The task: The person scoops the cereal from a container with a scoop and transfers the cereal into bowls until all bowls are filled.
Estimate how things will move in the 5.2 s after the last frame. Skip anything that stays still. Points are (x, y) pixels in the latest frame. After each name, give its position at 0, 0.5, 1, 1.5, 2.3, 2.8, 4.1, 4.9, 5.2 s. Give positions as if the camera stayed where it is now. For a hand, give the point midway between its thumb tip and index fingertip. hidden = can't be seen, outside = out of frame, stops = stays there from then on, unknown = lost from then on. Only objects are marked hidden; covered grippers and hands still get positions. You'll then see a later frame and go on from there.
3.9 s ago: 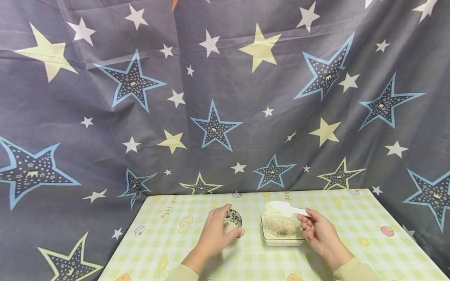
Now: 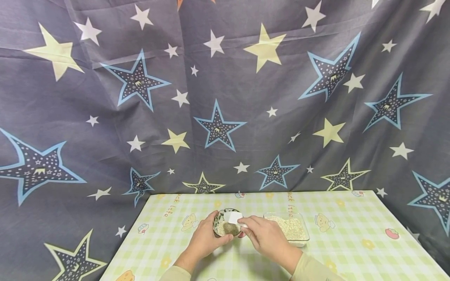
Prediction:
white plastic scoop: (236, 219) (238, 214) (269, 208) (300, 210) (302, 218) (302, 219) (299, 227) (296, 230) (297, 224)
left hand: (219, 222) (219, 222) (221, 221) (238, 218) (269, 227) (266, 225) stops
right hand: (234, 223) (240, 216) (274, 203) (307, 203) (303, 210) (302, 212) (304, 216) (308, 223) (312, 221)

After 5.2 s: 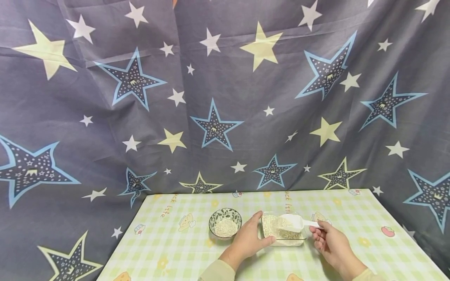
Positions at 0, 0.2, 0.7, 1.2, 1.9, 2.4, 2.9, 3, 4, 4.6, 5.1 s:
white plastic scoop: (295, 223) (295, 217) (292, 213) (291, 209) (272, 205) (257, 204) (247, 204) (245, 204) stops
left hand: (262, 223) (262, 223) (263, 223) (239, 213) (218, 218) stops
right hand: (309, 220) (311, 218) (308, 216) (305, 211) (285, 203) (272, 200) (258, 199) (256, 199) (252, 197) (251, 198) (248, 197)

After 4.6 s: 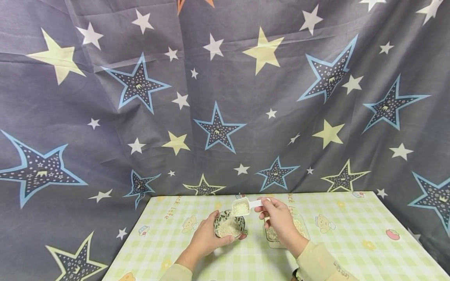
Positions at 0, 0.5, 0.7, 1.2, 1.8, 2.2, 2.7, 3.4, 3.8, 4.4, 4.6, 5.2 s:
white plastic scoop: (245, 206) (245, 206) (244, 206) (240, 205) (236, 213) (243, 208) (274, 204) (305, 206) (297, 210) (284, 213) (284, 214) (291, 224)
right hand: (254, 199) (251, 199) (249, 199) (242, 207) (236, 217) (246, 207) (286, 196) (313, 198) (303, 199) (286, 201) (285, 202) (295, 214)

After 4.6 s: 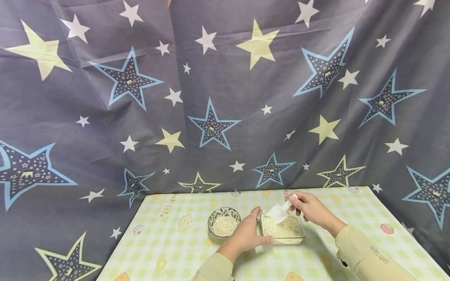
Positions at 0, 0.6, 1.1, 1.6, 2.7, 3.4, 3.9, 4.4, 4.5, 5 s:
white plastic scoop: (280, 212) (287, 221) (285, 225) (288, 219) (294, 210) (287, 205) (275, 203) (256, 202) (253, 202) (245, 204)
right hand: (281, 199) (291, 211) (293, 219) (300, 217) (308, 212) (302, 205) (288, 202) (270, 199) (266, 199) (257, 199)

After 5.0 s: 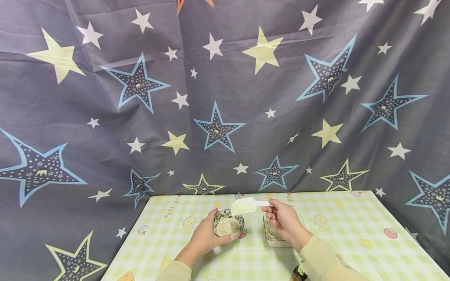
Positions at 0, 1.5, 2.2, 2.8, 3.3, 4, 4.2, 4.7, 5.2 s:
white plastic scoop: (249, 205) (244, 207) (244, 207) (236, 213) (239, 211) (241, 210) (245, 209) (269, 205) (292, 208)
left hand: (220, 220) (220, 221) (220, 220) (220, 221) (220, 221) (220, 221) (220, 221) (221, 221) (238, 219)
right hand: (260, 201) (251, 199) (246, 202) (235, 217) (238, 216) (243, 214) (248, 212) (275, 205) (297, 205)

